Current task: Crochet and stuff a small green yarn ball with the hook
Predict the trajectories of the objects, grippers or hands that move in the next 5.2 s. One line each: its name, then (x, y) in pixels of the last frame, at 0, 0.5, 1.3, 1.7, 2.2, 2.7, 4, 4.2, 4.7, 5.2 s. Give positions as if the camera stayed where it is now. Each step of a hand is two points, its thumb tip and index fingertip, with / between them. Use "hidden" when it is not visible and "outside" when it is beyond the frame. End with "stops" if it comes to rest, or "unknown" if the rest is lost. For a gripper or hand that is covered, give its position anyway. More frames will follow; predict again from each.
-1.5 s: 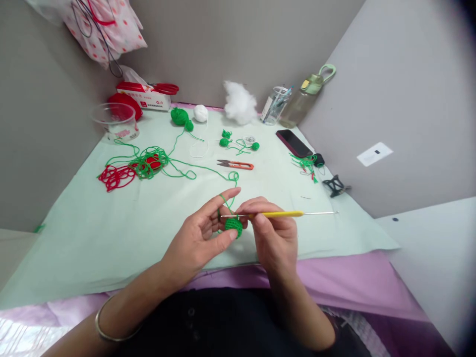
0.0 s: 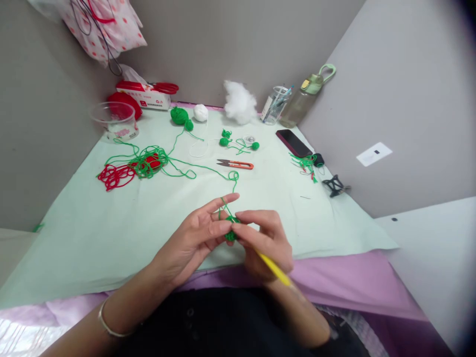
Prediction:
yellow-handled crochet hook: (275, 269) (283, 213) (259, 269) (285, 216) (290, 209) (283, 204) (287, 207) (287, 207) (285, 204) (285, 202)
small green crochet piece: (231, 230) (233, 224) (227, 218) (236, 223) (233, 222) (230, 223) stops
left hand: (236, 219)/(239, 194) (236, 221)/(236, 191) (234, 218)/(229, 192) (237, 216)/(237, 190) (233, 213)/(238, 195) (235, 223)/(237, 196) (232, 223)/(236, 198) stops
right hand: (239, 235)/(232, 228) (258, 212)/(246, 212) (237, 231)/(224, 225) (258, 212)/(248, 212) (264, 208)/(254, 207) (263, 207)/(253, 211) (264, 209)/(252, 213) (263, 209)/(251, 212) (264, 205)/(252, 208) (265, 204)/(254, 207)

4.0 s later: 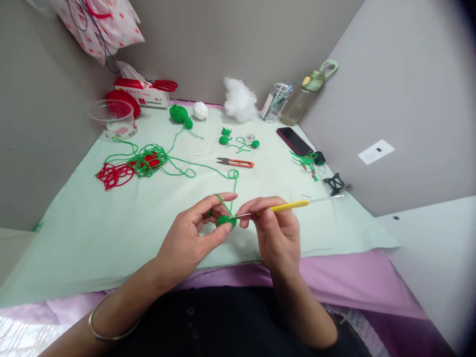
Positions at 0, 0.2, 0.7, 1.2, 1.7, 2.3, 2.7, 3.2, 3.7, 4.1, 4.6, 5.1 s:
yellow-handled crochet hook: (287, 206) (287, 206) (285, 203) (284, 201) (291, 217) (263, 266) (282, 214) (280, 199) (277, 221) (280, 205) (291, 228) (272, 273)
small green crochet piece: (227, 222) (227, 222) (228, 222) (228, 221) (225, 219) (229, 221) (233, 222) (229, 227) (238, 229) (230, 222) (225, 221) (227, 216)
left hand: (232, 222)/(235, 198) (232, 222)/(235, 197) (233, 221)/(237, 199) (233, 221)/(237, 200) (227, 220)/(236, 200) (234, 212)/(235, 188) (238, 221)/(239, 194) (232, 223)/(242, 196) (241, 225)/(232, 179) (237, 220)/(230, 184) (231, 220)/(231, 187) (231, 214)/(230, 188)
right hand: (264, 208)/(251, 212) (262, 209)/(250, 212) (263, 204)/(251, 207) (264, 203)/(254, 206) (257, 216)/(244, 216) (238, 229)/(226, 222) (256, 213)/(245, 213) (267, 201)/(257, 209) (246, 220)/(239, 217) (258, 207)/(249, 209) (255, 224)/(243, 223) (238, 229)/(229, 227)

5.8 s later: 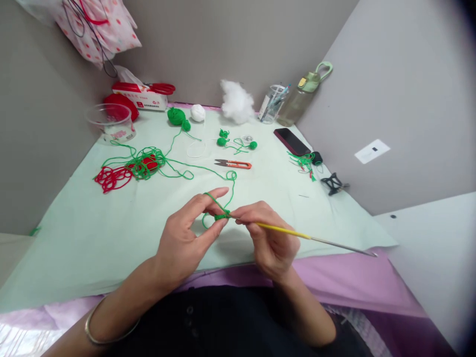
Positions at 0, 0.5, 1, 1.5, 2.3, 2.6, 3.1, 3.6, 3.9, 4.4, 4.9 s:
yellow-handled crochet hook: (283, 230) (264, 277) (295, 219) (293, 221) (251, 275) (277, 258) (278, 234) (282, 205) (271, 243) (277, 215) (279, 202)
small green crochet piece: (222, 216) (225, 220) (225, 220) (224, 218) (215, 217) (221, 219) (227, 225) (226, 227) (233, 229) (230, 225) (224, 224)
left hand: (225, 218)/(229, 193) (229, 218)/(230, 192) (230, 215)/(228, 195) (228, 218)/(228, 196) (220, 216)/(229, 200) (228, 216)/(227, 195) (231, 217)/(231, 189) (230, 225)/(236, 200) (237, 218)/(234, 190) (235, 218)/(235, 193) (233, 225)/(233, 194)
right hand: (249, 223)/(238, 222) (235, 233)/(225, 227) (265, 214)/(254, 214) (259, 218)/(248, 220) (232, 232)/(215, 230) (238, 231)/(228, 227) (246, 224)/(236, 218) (259, 209)/(250, 215) (237, 222)/(228, 215) (249, 212)/(241, 209) (260, 205)/(250, 211)

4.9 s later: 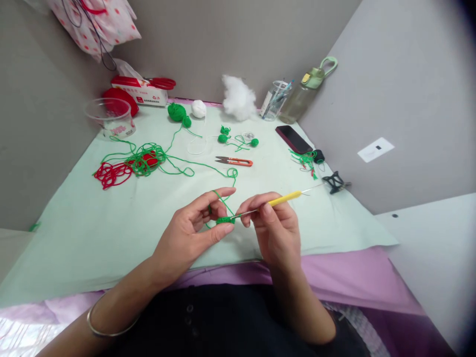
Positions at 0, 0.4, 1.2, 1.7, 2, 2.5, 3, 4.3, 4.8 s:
yellow-handled crochet hook: (282, 199) (291, 232) (298, 211) (282, 214) (281, 203) (283, 238) (251, 270) (284, 211) (277, 199)
small green crochet piece: (225, 221) (223, 220) (225, 219) (233, 224) (230, 223) (224, 218) (227, 217) (234, 223) (233, 228)
left hand: (235, 223)/(234, 191) (231, 220)/(234, 194) (230, 211)/(232, 190) (234, 221)/(223, 176) (235, 221)/(227, 180) (228, 216)/(232, 186) (234, 218)/(230, 186) (236, 217)/(239, 193) (240, 231)/(243, 197)
right hand: (262, 203)/(252, 209) (254, 225)/(241, 223) (268, 210)/(257, 212) (252, 216)/(243, 212) (260, 207)/(252, 211) (247, 226)/(235, 224) (235, 228)/(222, 225) (257, 208)/(249, 206) (262, 203)/(255, 212)

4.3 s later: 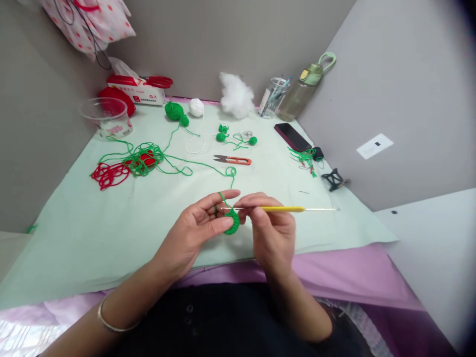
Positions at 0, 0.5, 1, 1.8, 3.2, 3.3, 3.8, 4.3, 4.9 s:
yellow-handled crochet hook: (281, 209) (275, 197) (289, 211) (281, 260) (285, 205) (282, 213) (289, 224) (285, 216) (286, 202)
small green crochet piece: (232, 222) (231, 227) (224, 223) (223, 217) (224, 231) (232, 230) (233, 220) (240, 227) (228, 225)
left hand: (234, 216)/(237, 191) (238, 230)/(241, 196) (231, 224)/(235, 194) (230, 216)/(230, 190) (228, 230)/(241, 205) (235, 229)/(241, 196) (236, 214)/(247, 197) (238, 225)/(243, 195) (236, 226)/(240, 196)
right hand: (255, 206)/(246, 205) (259, 202)/(253, 210) (257, 216)/(245, 219) (241, 229)/(229, 230) (262, 213)/(252, 216) (256, 216)/(246, 217) (253, 216)/(245, 209) (255, 212)/(247, 211) (264, 209)/(253, 213)

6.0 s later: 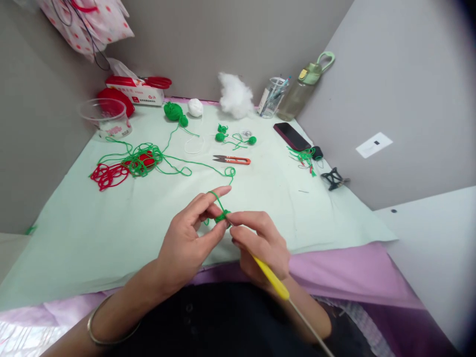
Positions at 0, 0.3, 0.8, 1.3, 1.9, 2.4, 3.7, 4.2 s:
yellow-handled crochet hook: (271, 278) (255, 273) (286, 244) (283, 232) (280, 214) (282, 212) (283, 209) (287, 202)
small green crochet piece: (222, 218) (221, 213) (228, 224) (229, 219) (220, 233) (222, 239) (233, 230) (229, 230)
left hand: (227, 215)/(231, 187) (226, 215)/(230, 191) (235, 219)/(237, 190) (233, 215)/(236, 191) (217, 240)/(238, 220) (225, 239)/(241, 217) (234, 228)/(240, 202) (236, 231)/(242, 201)
right hand: (237, 235)/(225, 231) (230, 228)/(218, 226) (243, 228)/(231, 219) (246, 223)/(237, 216) (255, 220)/(246, 219) (259, 222)/(249, 224) (261, 212)/(249, 213) (268, 211)/(255, 215)

